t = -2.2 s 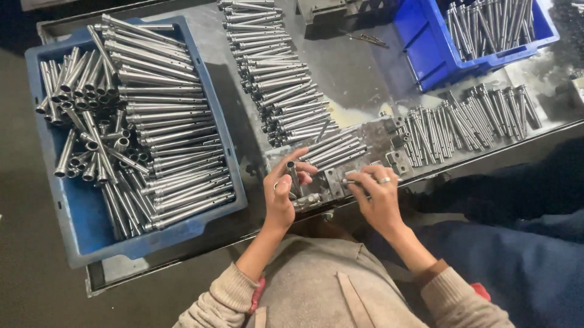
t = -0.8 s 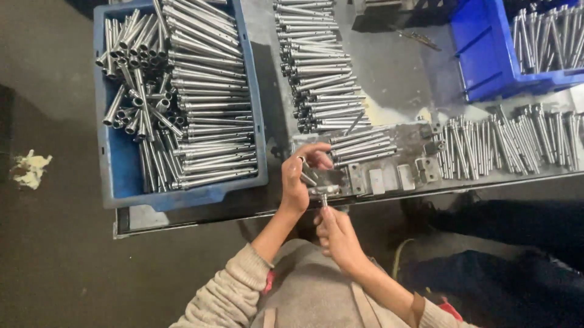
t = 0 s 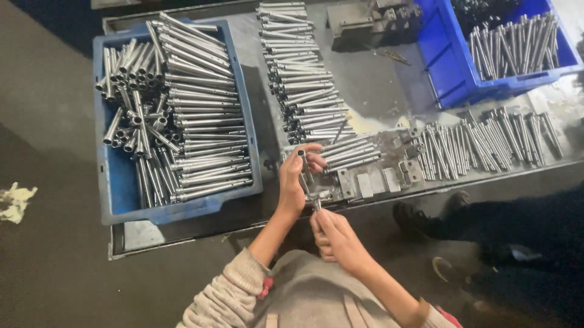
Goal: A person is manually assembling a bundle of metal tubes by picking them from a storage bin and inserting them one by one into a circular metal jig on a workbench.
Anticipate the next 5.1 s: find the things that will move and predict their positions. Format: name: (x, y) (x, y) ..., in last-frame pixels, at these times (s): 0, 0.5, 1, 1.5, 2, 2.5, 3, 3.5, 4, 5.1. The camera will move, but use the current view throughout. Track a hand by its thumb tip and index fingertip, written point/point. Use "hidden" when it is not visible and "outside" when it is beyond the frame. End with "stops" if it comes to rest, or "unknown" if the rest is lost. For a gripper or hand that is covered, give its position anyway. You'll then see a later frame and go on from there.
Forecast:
steel tube: (319, 213) (319, 111) hidden hidden hidden hidden hidden hidden hidden hidden
steel tube: (304, 166) (307, 168) (344, 185) (315, 217) (377, 188) (378, 179) hidden hidden hidden hidden
steel tube: hidden hidden hidden hidden hidden hidden hidden (319, 216) (299, 240) hidden
left hand: (301, 157)/(321, 149) (305, 167)/(321, 158) (295, 165)/(317, 150) (292, 162)/(319, 160) (300, 158)/(326, 159) (294, 158)/(318, 155) (301, 165)/(328, 167) (288, 166)/(319, 157) (286, 155)/(320, 158) (306, 154)/(320, 156)
right hand: (318, 208)/(323, 233) (321, 118)/(316, 105) (341, 186)/(335, 200) (313, 211)/(315, 234) (359, 193)/(358, 187) (357, 186)/(360, 183) (443, 143)/(457, 126) (317, 210)/(312, 231) (298, 241)/(300, 258) (448, 141)/(465, 120)

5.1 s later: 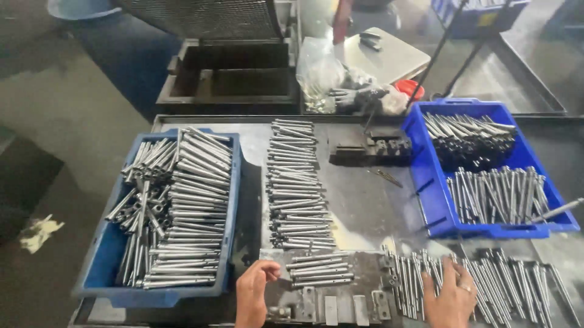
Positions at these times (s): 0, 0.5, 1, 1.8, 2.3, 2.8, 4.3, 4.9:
bundle of steel tubes: hidden (187, 235) (179, 248) (160, 229) (271, 294) (268, 282) (250, 276) (267, 285)
steel tube: hidden hidden hidden hidden hidden (288, 284) outside (288, 199)
left hand: (260, 271)/(281, 271) outside (101, 326)/(140, 327) (154, 292)/(139, 275) (279, 319)/(281, 267) (283, 300)/(280, 278) (270, 294)/(269, 288) (287, 295)/(282, 274)
right hand: (426, 276)/(445, 257) (163, 280)/(165, 220) (167, 272)/(175, 222) (162, 247)/(163, 237) (252, 303)/(269, 280) (283, 310)/(289, 285) outside (291, 202)/(286, 194)

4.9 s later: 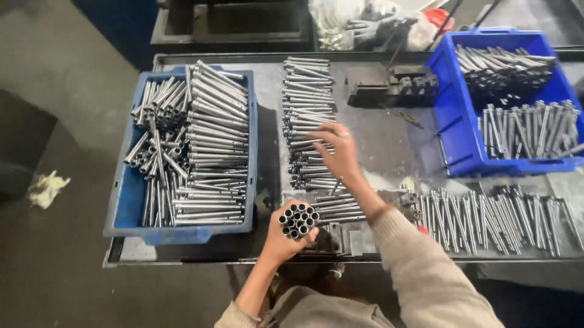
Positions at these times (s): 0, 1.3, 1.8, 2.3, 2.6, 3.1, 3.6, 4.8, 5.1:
bundle of steel tubes: (298, 220) (282, 215) (286, 217) (288, 217) (275, 215) (277, 215) (277, 218) (282, 219) (284, 221)
steel tube: hidden (309, 270) (367, 241) hidden hidden hidden hidden hidden hidden
steel tube: hidden hidden hidden hidden (328, 220) (296, 278) (324, 273) (365, 248) (363, 250)
left hand: (317, 229)/(312, 211) (300, 226)/(296, 211) (313, 225)/(307, 212) (317, 222)/(307, 210) (302, 220)/(293, 209) (297, 223)/(291, 214) (301, 227)/(292, 217) (305, 225)/(297, 212) (307, 223)/(299, 216)
right hand: (315, 143)/(310, 134) (312, 269)/(304, 269) (344, 244)/(348, 241) (437, 206)/(451, 191) (319, 220)/(316, 222) (298, 257)/(293, 281) (330, 278)/(323, 268) (361, 256)/(359, 240) (358, 259)/(356, 240)

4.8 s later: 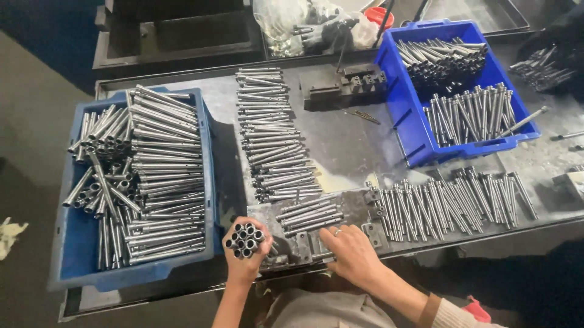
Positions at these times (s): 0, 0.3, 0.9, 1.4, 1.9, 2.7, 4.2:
steel tube: hidden hidden hidden hidden hidden (275, 240) (352, 283)
right hand: (338, 260)/(333, 246) (334, 264)/(329, 246) (319, 272)/(325, 248) (329, 270)/(325, 250) (431, 203)/(442, 197) (281, 252)/(274, 236) (328, 289)/(331, 286)

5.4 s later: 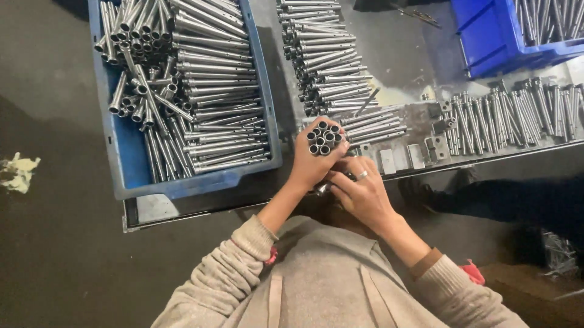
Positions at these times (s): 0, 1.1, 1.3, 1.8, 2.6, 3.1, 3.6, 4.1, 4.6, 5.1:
bundle of steel tubes: (324, 138) (322, 141) (328, 143) (330, 143) (328, 143) (331, 148) (320, 143) stops
steel tube: (336, 182) (358, 197) (358, 193) (405, 161) (402, 155) hidden hidden hidden hidden hidden
steel tube: hidden hidden hidden hidden hidden (351, 137) (351, 184) (340, 194) (414, 157) (447, 166)
right hand: (329, 184)/(329, 176) (356, 185)/(348, 199) (357, 183)/(350, 200) (384, 168)/(382, 161) (379, 162)/(380, 160) (467, 117)/(492, 96) (348, 184)/(341, 199) (338, 186)/(337, 208) (400, 156)/(397, 147) (424, 168)/(424, 165)

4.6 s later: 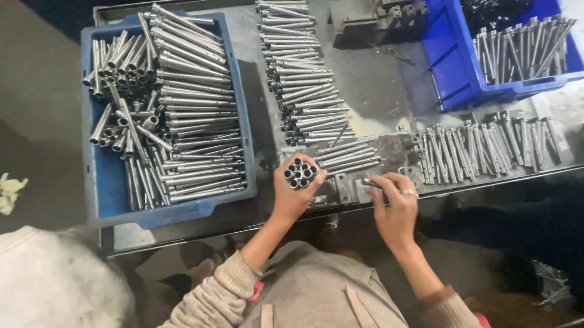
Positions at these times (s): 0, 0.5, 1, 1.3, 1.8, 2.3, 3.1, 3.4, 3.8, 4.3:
bundle of steel tubes: (299, 173) (297, 175) (313, 178) (297, 170) (294, 171) (309, 177) (306, 169) (310, 172) (319, 173) (298, 170)
steel tube: (387, 188) (420, 196) hidden hidden hidden hidden hidden hidden hidden hidden
steel tube: hidden hidden (330, 171) (319, 218) (305, 230) (378, 198) (391, 173) hidden hidden hidden
steel tube: hidden hidden hidden hidden hidden hidden hidden hidden (336, 172) (340, 228)
left hand: (327, 171)/(317, 169) (326, 169)/(316, 169) (345, 183)/(332, 166) (323, 168)/(317, 171) (320, 169)/(311, 174) (332, 175)/(326, 175) (332, 163)/(327, 163) (335, 164)/(330, 165) (344, 172)/(335, 161) (322, 163)/(323, 162)
right hand: (374, 187)/(370, 178) (399, 198)/(399, 195) (327, 183)/(318, 172) (318, 215)/(313, 233) (305, 236)/(306, 251) (361, 204)/(364, 204) (380, 182)/(376, 177) (464, 152)/(491, 137) (337, 183)/(329, 161) (336, 210)/(329, 226)

